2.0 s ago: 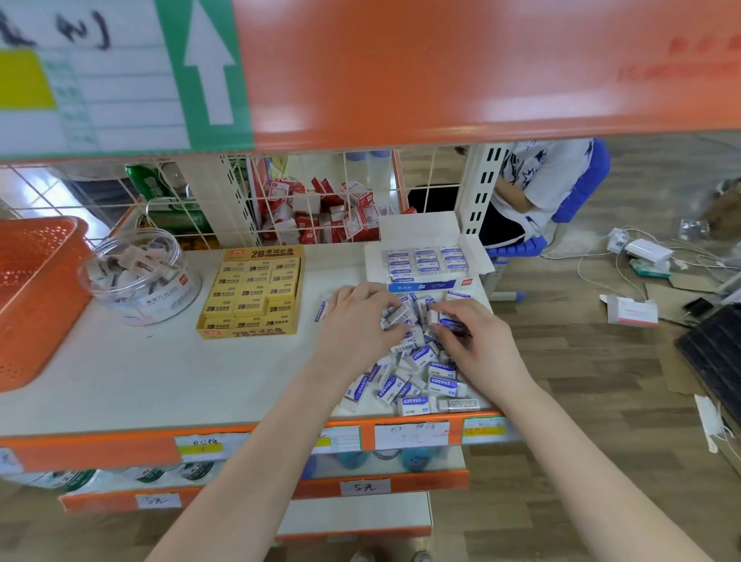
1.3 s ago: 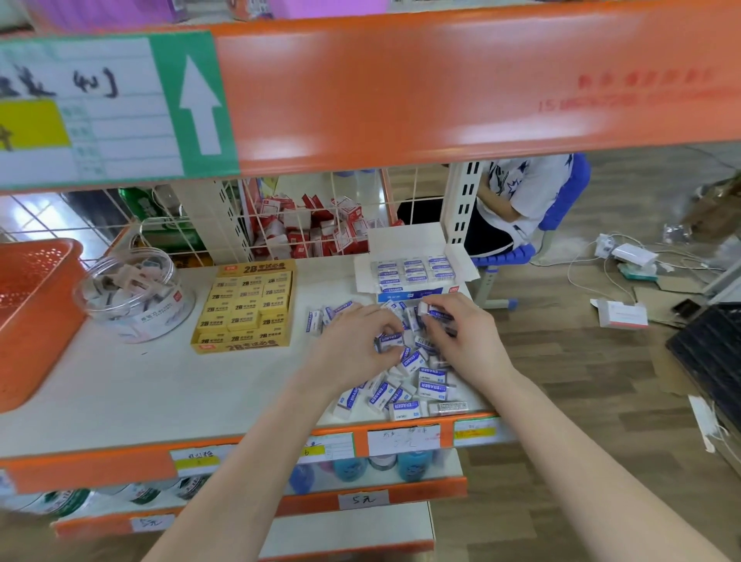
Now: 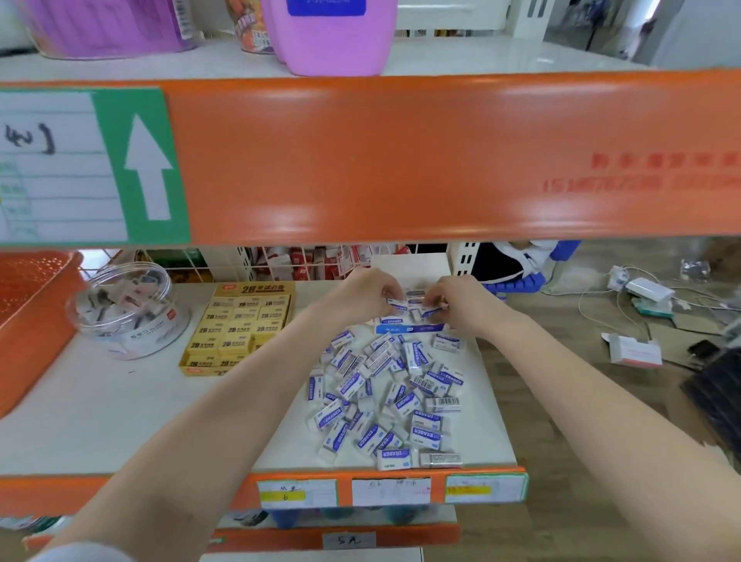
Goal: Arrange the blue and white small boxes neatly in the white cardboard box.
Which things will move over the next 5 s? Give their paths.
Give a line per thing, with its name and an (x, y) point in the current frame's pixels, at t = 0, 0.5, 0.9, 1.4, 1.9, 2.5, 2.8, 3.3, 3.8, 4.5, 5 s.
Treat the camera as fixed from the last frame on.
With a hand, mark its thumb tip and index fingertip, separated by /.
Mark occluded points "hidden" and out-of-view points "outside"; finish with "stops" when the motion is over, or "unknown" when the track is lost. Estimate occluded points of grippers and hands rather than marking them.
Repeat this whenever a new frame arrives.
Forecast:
small blue and white box: (397, 306) (400, 297) (432, 295) (440, 296) hidden hidden hidden hidden hidden hidden hidden
small blue and white box: hidden hidden hidden hidden hidden (385, 349) (381, 357) (383, 356) (367, 349) (371, 310) (394, 317)
small blue and white box: hidden hidden hidden hidden hidden (410, 360) (410, 363) (415, 362) (415, 334) (428, 312) (428, 318)
left hand: (393, 310)/(400, 297) (395, 302)/(402, 284) (418, 303)/(419, 284) (412, 318)/(411, 310) (396, 310)/(394, 308) (386, 364)/(388, 338) (383, 371)/(387, 342) (385, 373)/(384, 343) (373, 360)/(378, 329) (368, 317)/(377, 295) (383, 318)/(391, 311)
right hand: (432, 314)/(425, 302) (422, 317)/(422, 313) (440, 293)/(436, 283) (453, 307)/(447, 306) (443, 302)/(442, 304) (423, 350)/(386, 334) (420, 359)/(394, 343) (421, 366)/(408, 345) (419, 338)/(418, 322) (433, 312)/(427, 296) (435, 320)/(428, 307)

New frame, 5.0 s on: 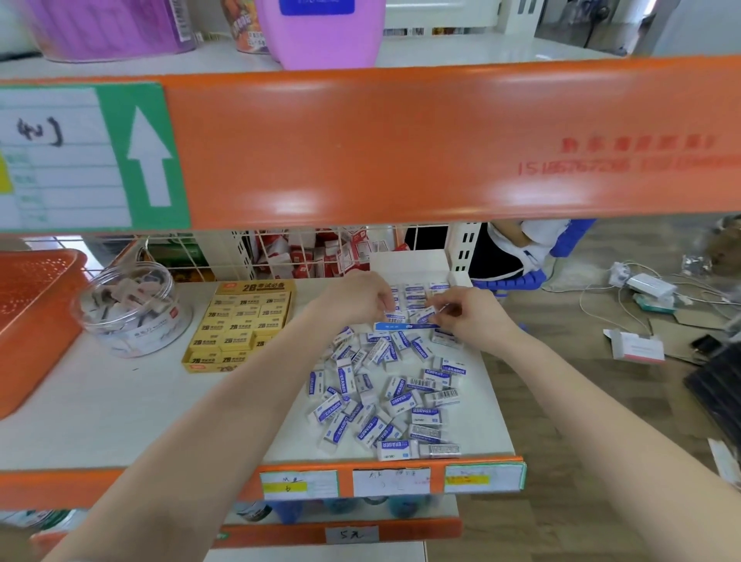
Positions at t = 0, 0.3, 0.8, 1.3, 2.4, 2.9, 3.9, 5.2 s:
small blue and white box: hidden hidden hidden hidden hidden hidden (352, 358) (379, 331)
small blue and white box: hidden hidden hidden hidden hidden (378, 356) (382, 362) (442, 302)
left hand: (382, 314)/(389, 307) (377, 319)/(393, 317) (385, 321)/(384, 315) (380, 319)/(385, 317) (386, 319)/(389, 315) (358, 326)/(364, 324) (353, 366)/(356, 346) (374, 333)/(378, 315)
right hand: (433, 315)/(426, 302) (434, 315)/(425, 302) (426, 320)/(426, 318) (408, 315)/(402, 319) (449, 323)/(430, 315) (383, 357)/(367, 337) (383, 370)/(381, 355) (450, 305)/(445, 301)

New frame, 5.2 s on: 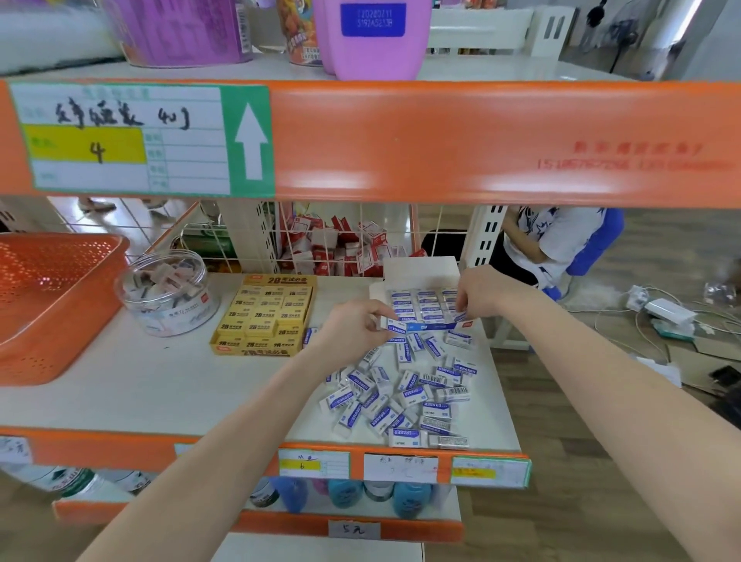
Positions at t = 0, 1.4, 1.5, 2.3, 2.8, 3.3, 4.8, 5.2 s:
small blue and white box: (395, 327) (401, 293) (399, 292) hidden hidden hidden hidden hidden
small blue and white box: (310, 337) (310, 337) (310, 337) (311, 337) (311, 337) (316, 332) (422, 284) (422, 289)
small blue and white box: hidden hidden hidden (358, 329) (356, 332) (355, 333) (477, 304) (462, 294)
left hand: (391, 328)/(395, 312) (400, 315)/(389, 288) (399, 315)/(385, 287) (332, 331)/(345, 305) (312, 348)/(326, 319) (325, 343)/(322, 301) (423, 291)/(422, 280) (415, 287)/(418, 284)
right hand: (464, 308)/(460, 304) (409, 287)/(404, 286) (407, 286)/(404, 288) (397, 313)/(369, 307) (358, 345)/(347, 336) (352, 350)/(348, 342) (486, 311)/(472, 303) (471, 294)/(455, 289)

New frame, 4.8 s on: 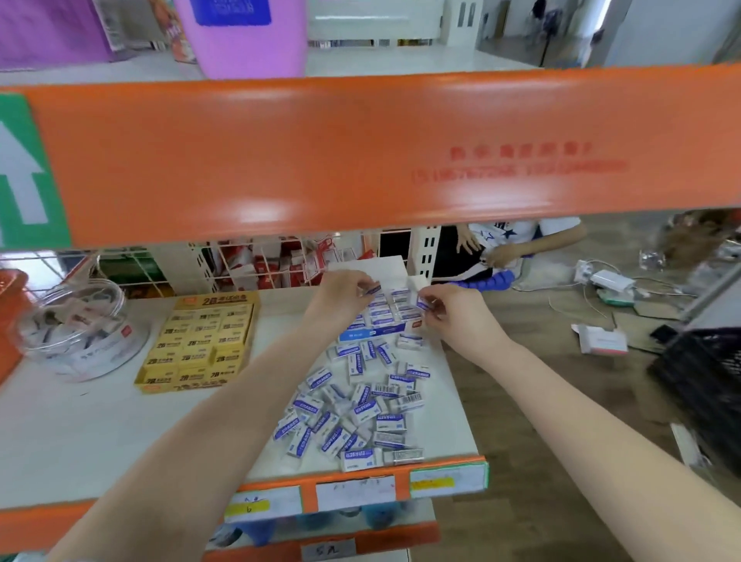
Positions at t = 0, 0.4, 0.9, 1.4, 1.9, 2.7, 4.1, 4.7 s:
small blue and white box: (426, 304) (411, 294) (396, 290) hidden hidden hidden hidden hidden
small blue and white box: hidden hidden hidden hidden hidden (350, 371) (349, 394) (323, 372)
small blue and white box: hidden hidden hidden hidden hidden (390, 382) (402, 373) (383, 351)
left hand: (371, 296)/(370, 284) (363, 292)/(366, 289) (352, 291)/(362, 289) (343, 295)/(360, 283) (355, 328)/(370, 316) (346, 374)/(359, 358) (357, 403)/(369, 384) (327, 371)/(332, 365)
right hand: (434, 311)/(421, 304) (418, 294)/(403, 290) (417, 283)/(404, 279) (403, 294)/(399, 294) (399, 350)/(387, 342) (372, 391)/(361, 371) (409, 378)/(393, 353) (389, 355)/(374, 341)

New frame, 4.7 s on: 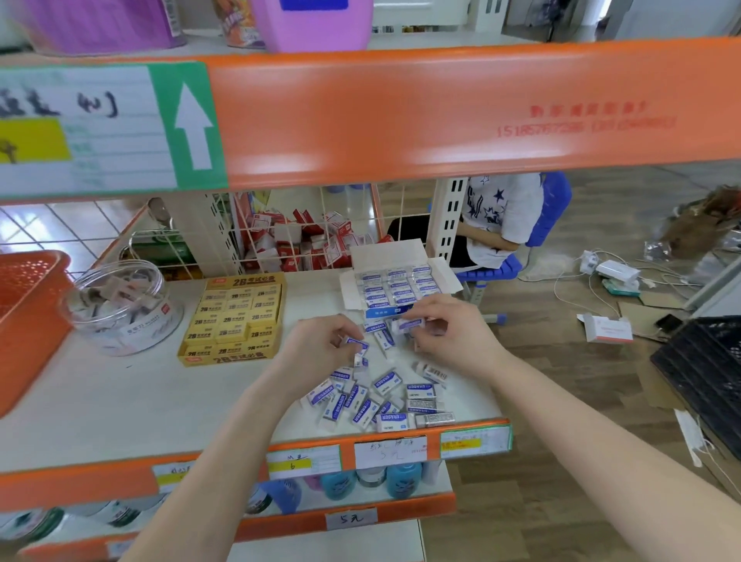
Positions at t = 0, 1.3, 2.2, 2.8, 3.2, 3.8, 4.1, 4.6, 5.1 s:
white cardboard box: (397, 286) (397, 286) (397, 286) (397, 286) (397, 286) (389, 297) (380, 304) (359, 318) (362, 316)
small blue and white box: (355, 344) (324, 334) (370, 282) (375, 278) hidden hidden hidden hidden hidden
small blue and white box: (410, 326) (373, 285) hidden hidden hidden hidden hidden hidden hidden
small blue and white box: hidden hidden (413, 281) (402, 278) (395, 278) hidden hidden hidden hidden
left hand: (360, 343)/(364, 338) (322, 334)/(321, 318) (362, 279)/(366, 272) (350, 292)/(357, 292) (352, 290)/(360, 281) (348, 290)/(361, 279) (338, 296)/(351, 287) (320, 312)/(335, 300) (331, 375)/(324, 347)
right hand: (416, 329)/(402, 317) (372, 280)/(369, 287) (411, 287)/(405, 273) (404, 279)/(406, 278) (401, 276)/(398, 277) (398, 292)/(391, 288) (391, 300)/(383, 298) (366, 312)/(359, 302) (442, 341)/(441, 339)

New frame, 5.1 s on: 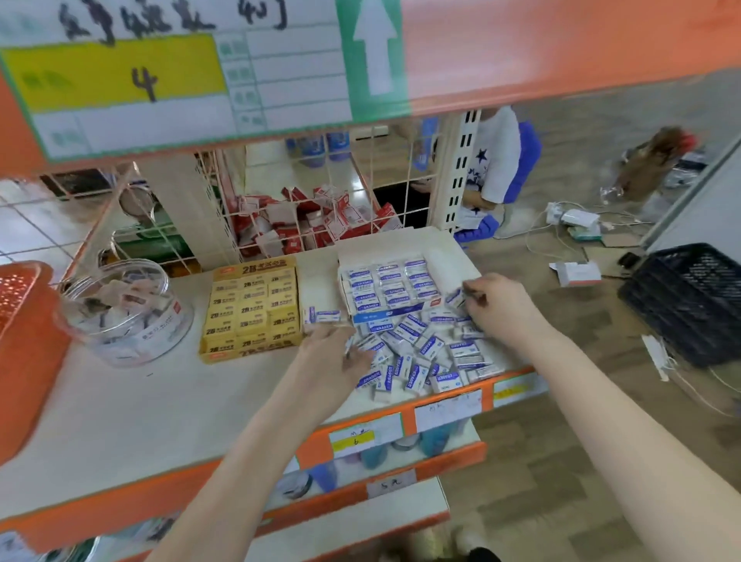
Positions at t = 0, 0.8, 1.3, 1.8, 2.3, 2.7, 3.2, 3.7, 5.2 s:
small blue and white box: (326, 315) (332, 317) (335, 334) (389, 332) hidden hidden hidden hidden hidden
small blue and white box: hidden hidden hidden (314, 355) (325, 354) (370, 320) (360, 342) (362, 286) (365, 295)
small blue and white box: hidden hidden hidden hidden hidden (422, 328) (416, 316) (442, 258) (396, 287)
left hand: (374, 347)/(357, 322) (332, 316)/(334, 298) (340, 332)/(339, 309) (397, 322)/(395, 308) (328, 351)/(335, 322) (377, 323)/(374, 292) (365, 348)/(365, 329) (365, 291)/(365, 268) (361, 291)/(362, 277)
right hand: (470, 299)/(467, 297) (458, 310)/(454, 296) (457, 309)/(454, 294) (457, 313)/(449, 303) (451, 318)/(443, 302) (413, 340)/(401, 314) (418, 319)/(395, 295) (443, 259)/(429, 250) (405, 286)/(392, 281)

